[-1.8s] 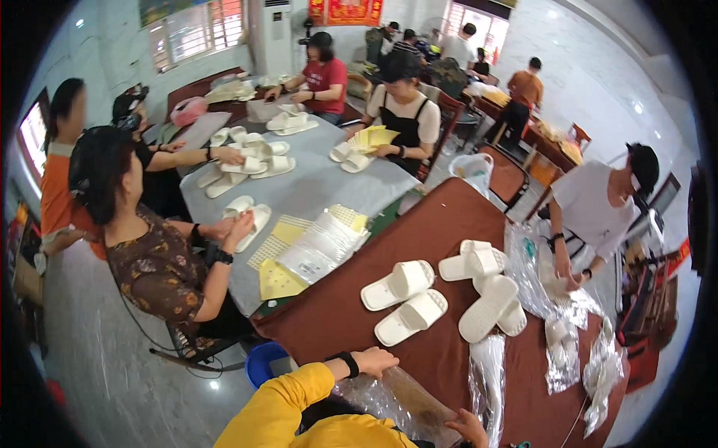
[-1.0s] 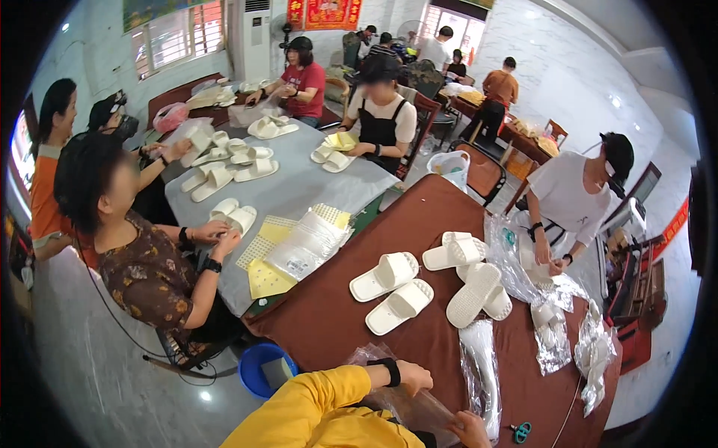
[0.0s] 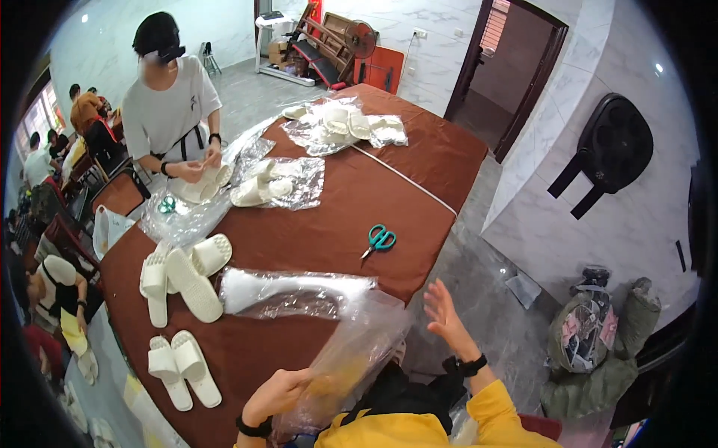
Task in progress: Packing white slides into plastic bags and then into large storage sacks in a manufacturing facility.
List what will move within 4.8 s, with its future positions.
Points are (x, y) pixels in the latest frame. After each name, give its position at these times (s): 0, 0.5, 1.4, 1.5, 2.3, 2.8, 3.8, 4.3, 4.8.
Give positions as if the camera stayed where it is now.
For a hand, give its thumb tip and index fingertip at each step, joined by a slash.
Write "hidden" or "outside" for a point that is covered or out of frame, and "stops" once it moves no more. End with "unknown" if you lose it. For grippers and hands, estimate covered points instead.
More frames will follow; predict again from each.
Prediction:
stack of clear plastic bags: (348, 358) (401, 238) (447, 188) (447, 188) (444, 165) (436, 166) (433, 159) (440, 164) (444, 156)
left hand: (313, 385)/(327, 374) (385, 260)/(388, 252) (419, 199)/(413, 200) (417, 201)/(412, 201) (431, 200)/(427, 195) (431, 192)/(422, 190) (455, 202)/(433, 184) (473, 205)/(463, 203) (518, 289)/(512, 297)
right hand: (430, 326)/(438, 282) (466, 259)/(433, 250) (470, 196)/(473, 183) (468, 194)/(471, 181) (466, 171)/(458, 158) (439, 172)/(430, 158) (462, 179)/(446, 166) (456, 161)/(446, 152) (505, 240)/(499, 247)

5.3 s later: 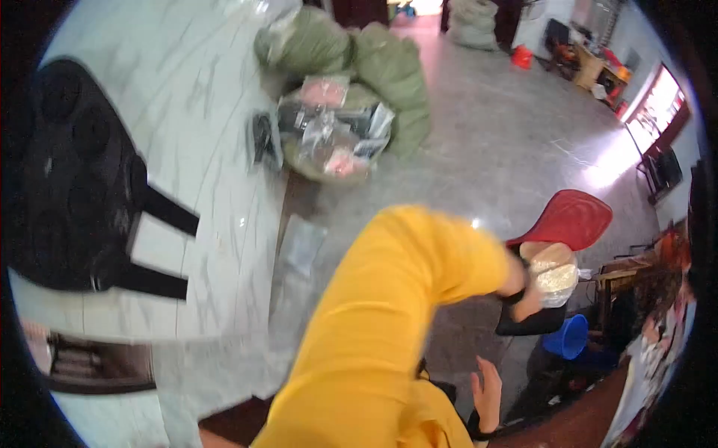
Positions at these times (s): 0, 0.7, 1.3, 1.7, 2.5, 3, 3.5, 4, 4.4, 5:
green woven sack of white slides: (395, 87) (395, 87) (395, 87) (395, 87) (370, 78) (385, 87) (402, 115) (404, 146) (382, 197) (317, 260)
left hand: (510, 319)/(512, 309) (416, 310)/(426, 304) (382, 196)/(388, 194) (368, 172)/(366, 168) (416, 115)/(409, 123) (429, 151)/(419, 154) (460, 264)/(449, 270) (427, 306)/(414, 310) (388, 348)/(379, 351) (357, 420)/(348, 417)
right hand: (467, 374)/(473, 359) (458, 390)/(465, 380) (453, 214)/(455, 203) (432, 143)/(428, 136) (397, 89)/(397, 87) (433, 102)/(435, 101) (432, 139)/(436, 131) (389, 169)/(404, 161) (349, 216)/(365, 198) (298, 333)/(303, 319)

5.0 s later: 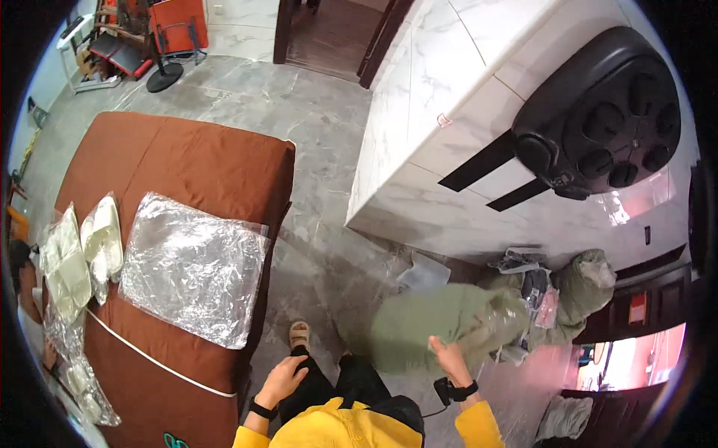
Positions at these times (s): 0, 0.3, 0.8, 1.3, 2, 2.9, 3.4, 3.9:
green woven sack of white slides: (440, 325) (411, 280) (367, 245) (336, 245) stops
empty frosted plastic bag: (424, 273) (424, 273) (424, 273) (424, 273) (424, 273) (418, 284) (501, 310) (533, 319)
left hand: (308, 371)/(306, 358) (304, 364)/(303, 351) (308, 381)/(303, 368) (413, 367)/(412, 354) (419, 309)/(414, 308) (393, 284)/(387, 280) (483, 304)/(482, 299) (535, 312)/(533, 305)
right hand: (430, 338)/(432, 337) (362, 318)/(364, 308) (356, 287)/(363, 278) (460, 353)/(458, 347) (451, 324)/(447, 324) (425, 297)/(425, 298) (514, 330)/(507, 330) (527, 361)/(522, 358)

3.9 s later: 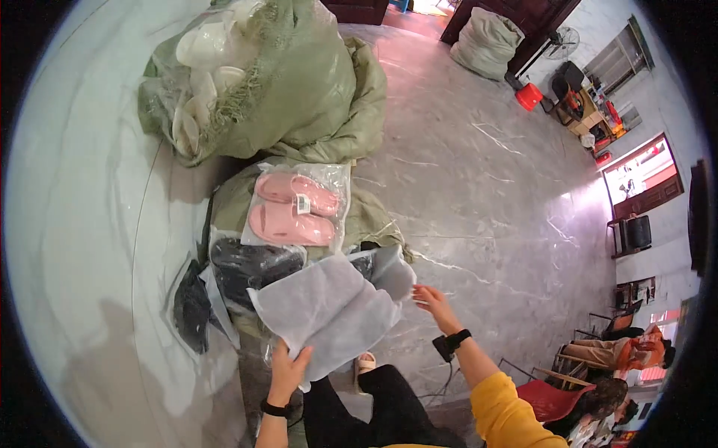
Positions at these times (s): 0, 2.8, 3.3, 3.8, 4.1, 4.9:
empty frosted plastic bag: (325, 311) (272, 363) (272, 363) (272, 363) (272, 363) (280, 390)
bagged navy slides: (196, 305) (196, 305) (241, 317) (232, 360) (258, 331) (322, 287)
khaki woven sack: (303, 255) hidden hidden (318, 302) (317, 287) (320, 330)
left hand: (310, 349)/(294, 333) (289, 347)/(267, 344) (287, 310)/(266, 322) (272, 388)/(262, 393) (342, 376)/(314, 366) (311, 352)/(302, 345)

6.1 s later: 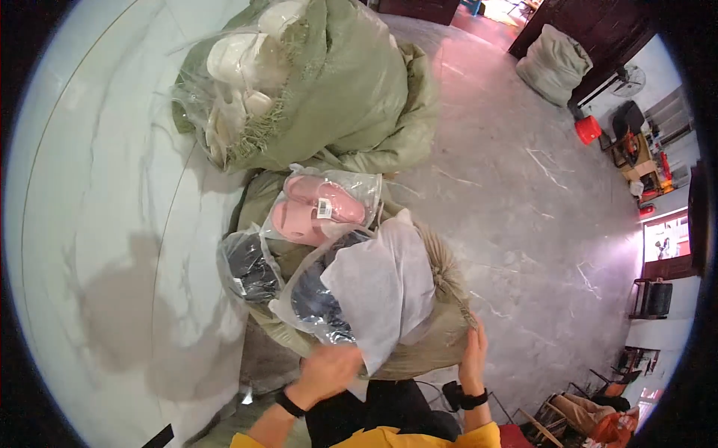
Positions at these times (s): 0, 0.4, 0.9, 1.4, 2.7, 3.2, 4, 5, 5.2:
empty frosted plastic bag: (384, 289) (392, 271) (392, 271) (392, 271) (392, 271) (392, 271) hidden hidden hidden
bagged black slides: (249, 267) (260, 272) (291, 291) (350, 317) stops
bagged pink slides: (321, 209) (321, 209) (321, 209) (325, 212) (353, 250) (291, 252) (321, 315) (258, 282) hidden
khaki woven sack: (353, 280) (346, 276) (354, 275) (345, 264) (323, 251) (279, 246) (317, 264) (272, 243) (267, 236)
left hand: (343, 362)/(348, 354) (255, 267)/(246, 227) (268, 266)/(272, 249) (369, 251)/(366, 223) (282, 254)/(280, 260) (132, 245)/(136, 242) (303, 346)/(303, 320) (206, 321)/(202, 314) (209, 271)/(211, 269)
right hand: (471, 328)/(467, 312) (475, 326)/(472, 317) (454, 323)/(445, 326) (443, 333)/(435, 327) (387, 315)/(365, 288) (427, 296)/(423, 275) (469, 246)/(460, 239) (380, 167)/(375, 150) (323, 185)/(322, 180)

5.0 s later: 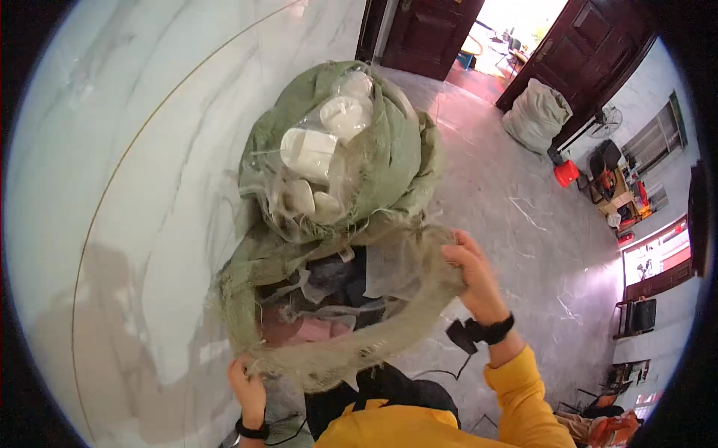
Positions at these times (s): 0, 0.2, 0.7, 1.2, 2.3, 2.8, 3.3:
khaki woven sack: (342, 302) (324, 296) (329, 301) (384, 292) (321, 323) (338, 291) (334, 279)
left hand: (254, 363)/(249, 357) (253, 318)/(251, 315) (264, 273)/(253, 276) (286, 264)/(280, 254) (280, 257)/(273, 245) (274, 347)/(255, 338) (355, 447)/(349, 445)
right hand: (437, 253)/(431, 239) (379, 256)/(375, 252) (320, 282)/(320, 255) (336, 257)/(337, 243) (321, 290)/(320, 280) (338, 287)/(331, 270) (376, 366)/(364, 358)

